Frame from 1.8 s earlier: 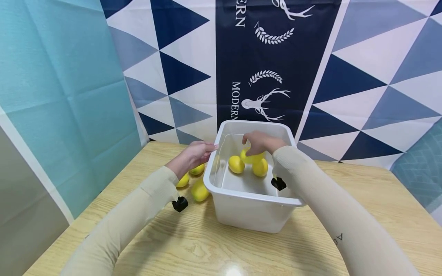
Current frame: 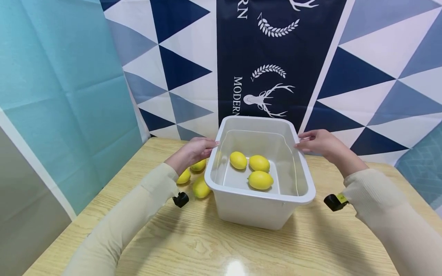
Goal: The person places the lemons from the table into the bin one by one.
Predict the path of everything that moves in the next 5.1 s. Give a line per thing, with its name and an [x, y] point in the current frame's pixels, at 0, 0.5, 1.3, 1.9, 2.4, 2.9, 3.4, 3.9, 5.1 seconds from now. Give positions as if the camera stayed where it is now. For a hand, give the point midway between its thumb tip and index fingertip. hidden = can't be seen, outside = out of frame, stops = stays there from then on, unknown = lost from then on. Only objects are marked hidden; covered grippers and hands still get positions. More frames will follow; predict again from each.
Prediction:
yellow lemon: [202, 187] [202, 187] [202, 187] [202, 187] [204, 188] [205, 190] [203, 192] [202, 195] [198, 196]
left hand: [226, 142] [225, 143] [215, 157] [216, 180] [211, 184] [213, 186] [213, 192] [212, 195] [208, 197]

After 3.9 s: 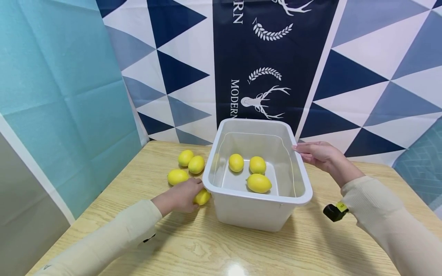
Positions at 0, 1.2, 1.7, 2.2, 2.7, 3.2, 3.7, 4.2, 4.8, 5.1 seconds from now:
yellow lemon: [201, 196] [197, 197] [194, 184] [194, 172] [196, 157] [202, 149] [208, 143] [218, 138] [232, 139] [240, 139]
left hand: [211, 196] [207, 198] [203, 188] [203, 175] [205, 161] [211, 151] [216, 146] [228, 142] [245, 143] [252, 142]

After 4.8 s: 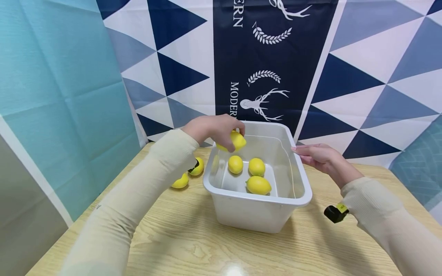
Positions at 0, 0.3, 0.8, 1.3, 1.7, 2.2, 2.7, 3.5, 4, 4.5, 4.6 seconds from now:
yellow lemon: [233, 141] [240, 141] [247, 143] [239, 165] [241, 173] stops
left hand: [245, 145] [252, 143] [259, 147] [257, 147] [255, 144] [239, 138] [217, 145] [197, 169] [192, 177] [190, 181] [191, 180]

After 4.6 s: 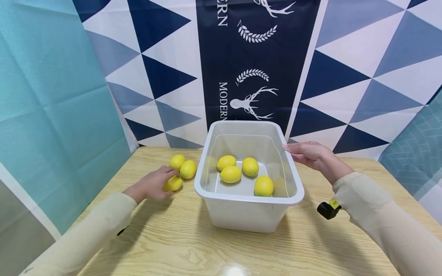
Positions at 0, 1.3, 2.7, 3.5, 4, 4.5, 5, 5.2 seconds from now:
yellow lemon: [173, 183] [174, 185] [176, 171] [176, 158] [177, 150] [184, 140] [199, 133] [208, 131]
left hand: [183, 184] [184, 187] [187, 173] [188, 162] [187, 154] [194, 142] [208, 136] [217, 134]

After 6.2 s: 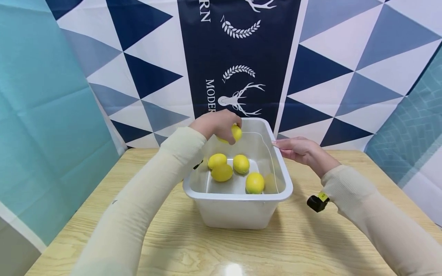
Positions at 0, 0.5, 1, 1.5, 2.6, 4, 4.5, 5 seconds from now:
yellow lemon: [233, 133] [238, 150] [237, 157] [219, 192] stops
left hand: [244, 136] [249, 152] [248, 159] [247, 142] [194, 143] unknown

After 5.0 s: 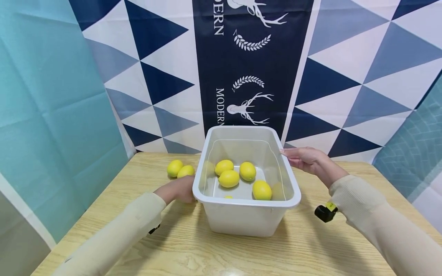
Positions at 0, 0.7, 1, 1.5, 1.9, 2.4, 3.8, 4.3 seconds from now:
yellow lemon: hidden [190, 194] [188, 188] [184, 185] [182, 180] [182, 170] [194, 144] [213, 141]
left hand: [205, 196] [201, 195] [197, 190] [193, 188] [190, 183] [191, 172] [204, 147] [223, 143]

